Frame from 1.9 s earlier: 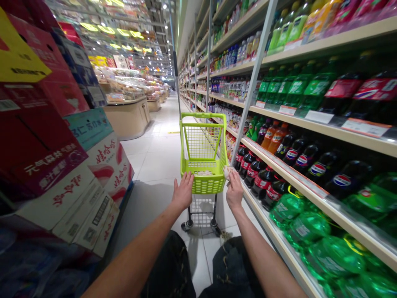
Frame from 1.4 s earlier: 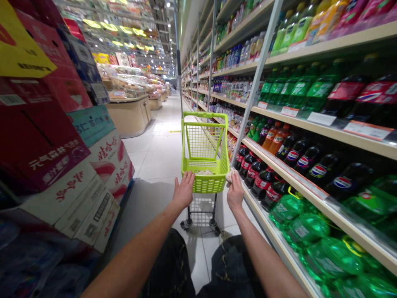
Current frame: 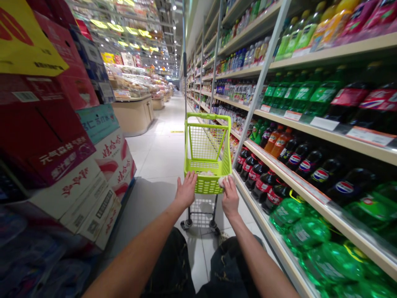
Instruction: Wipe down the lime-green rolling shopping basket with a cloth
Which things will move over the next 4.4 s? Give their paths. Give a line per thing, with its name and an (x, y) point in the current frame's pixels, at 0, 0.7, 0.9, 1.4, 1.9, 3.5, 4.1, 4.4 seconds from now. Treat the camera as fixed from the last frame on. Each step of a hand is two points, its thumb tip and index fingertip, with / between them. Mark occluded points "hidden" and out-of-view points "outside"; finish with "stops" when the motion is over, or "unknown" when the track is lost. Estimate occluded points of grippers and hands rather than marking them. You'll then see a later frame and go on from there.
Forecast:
small white cloth: (222, 181) (205, 195) (198, 179) (194, 181) (203, 184) hidden (227, 191) (228, 186)
right hand: (224, 191)/(220, 182) (207, 200)/(199, 193) (205, 192)/(197, 185) (195, 191)/(188, 185) (211, 195)/(202, 188) unknown

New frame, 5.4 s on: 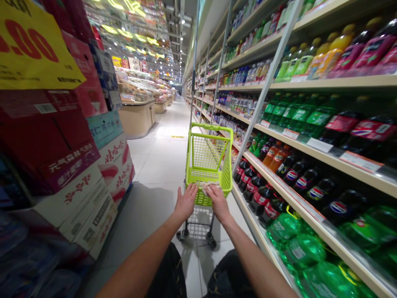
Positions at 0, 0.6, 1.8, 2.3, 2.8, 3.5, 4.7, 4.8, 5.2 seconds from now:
small white cloth: (207, 189) (222, 187) (227, 185) (231, 182) (226, 184) (208, 188) (235, 187) (237, 187) (223, 201)
left hand: (189, 202)/(198, 188) (188, 201)/(199, 188) (191, 200)/(200, 185) (189, 201)/(198, 186) (190, 202)/(199, 187) (191, 201)/(199, 188) (205, 204)/(206, 196) (213, 209)/(213, 199) (205, 193)/(209, 185)
right hand: (214, 195)/(207, 188) (224, 192)/(218, 186) (229, 191)/(223, 186) (230, 190)/(223, 184) (227, 192)/(220, 186) (214, 196)/(206, 190) unknown

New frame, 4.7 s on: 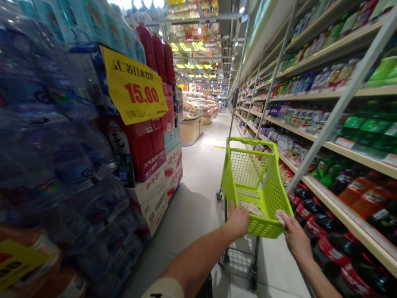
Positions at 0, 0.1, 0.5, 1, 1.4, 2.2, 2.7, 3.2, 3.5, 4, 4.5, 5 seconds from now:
lime-green rolling shopping basket: (252, 189) (253, 190) (252, 197) (252, 201) (242, 196) (242, 200) (244, 203) (247, 197) (242, 192) (241, 192) (242, 192) (239, 195)
small white cloth: (286, 218) (289, 219) (269, 230) (298, 232) (277, 214) (239, 198) (239, 197) (254, 202) (258, 204) (262, 210) stops
left hand: (246, 225)/(248, 217) (256, 235)/(256, 223) (248, 213)/(253, 206) (235, 205)/(240, 192) (230, 209)/(239, 195) (220, 204)/(226, 190) (216, 202)/(220, 185) (255, 209)/(253, 197) (243, 200)/(249, 194) (236, 195)/(240, 190) (229, 194)/(234, 188) (233, 198)/(240, 192)

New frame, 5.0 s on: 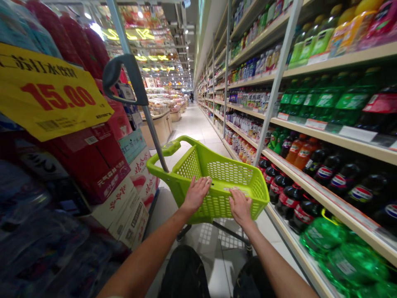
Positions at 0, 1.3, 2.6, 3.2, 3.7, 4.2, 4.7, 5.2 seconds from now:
small white cloth: (233, 191) (238, 191) (244, 191) (244, 191) (234, 190) (223, 188) (266, 198) (267, 195)
left hand: (205, 188)/(210, 181) (198, 186)/(203, 177) (201, 184)/(207, 175) (198, 183)/(203, 174) (203, 185)/(208, 176) (215, 194)/(220, 181) (211, 189)/(212, 182) (212, 191)/(212, 182)
right hand: (231, 197)/(229, 190) (234, 202)/(236, 189) (242, 205)/(241, 189) (242, 206)/(240, 189) unknown

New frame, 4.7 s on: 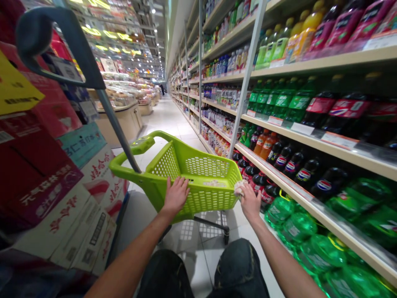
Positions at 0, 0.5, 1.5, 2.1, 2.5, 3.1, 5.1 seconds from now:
lime-green rolling shopping basket: (180, 180) (180, 180) (181, 180) (181, 180) (183, 180) (184, 181) (190, 185)
small white cloth: (239, 189) (240, 186) (238, 187) (221, 188) (217, 188) (240, 207) (197, 197)
left hand: (188, 188)/(189, 180) (190, 190)/(189, 181) (193, 193)/(193, 182) (195, 194)/(194, 181) (199, 194)/(197, 181) (198, 197)/(198, 181) unknown
right hand: (241, 194)/(236, 187) (245, 191)/(242, 183) (240, 194)/(235, 184) (230, 195)/(223, 184) (226, 195)/(218, 185) (246, 211)/(239, 202) (204, 207)/(195, 200)

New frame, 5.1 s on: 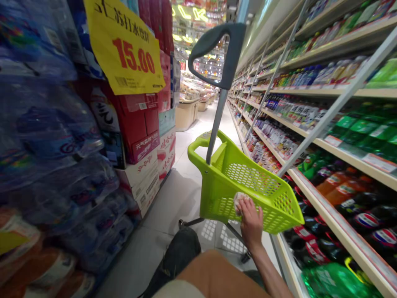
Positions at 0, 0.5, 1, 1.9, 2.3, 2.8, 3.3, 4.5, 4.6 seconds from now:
small white cloth: (239, 201) (234, 208) (228, 201) (216, 187) (236, 197) (255, 202) (265, 224) (258, 197) (239, 191)
right hand: (244, 214)/(237, 203) (240, 214)/(233, 204) (231, 216)/(228, 212) (216, 197)/(212, 189) (235, 207)/(233, 197) (254, 213)/(250, 203) (266, 227)/(261, 218) (261, 202)/(254, 192) (247, 198)/(238, 187)

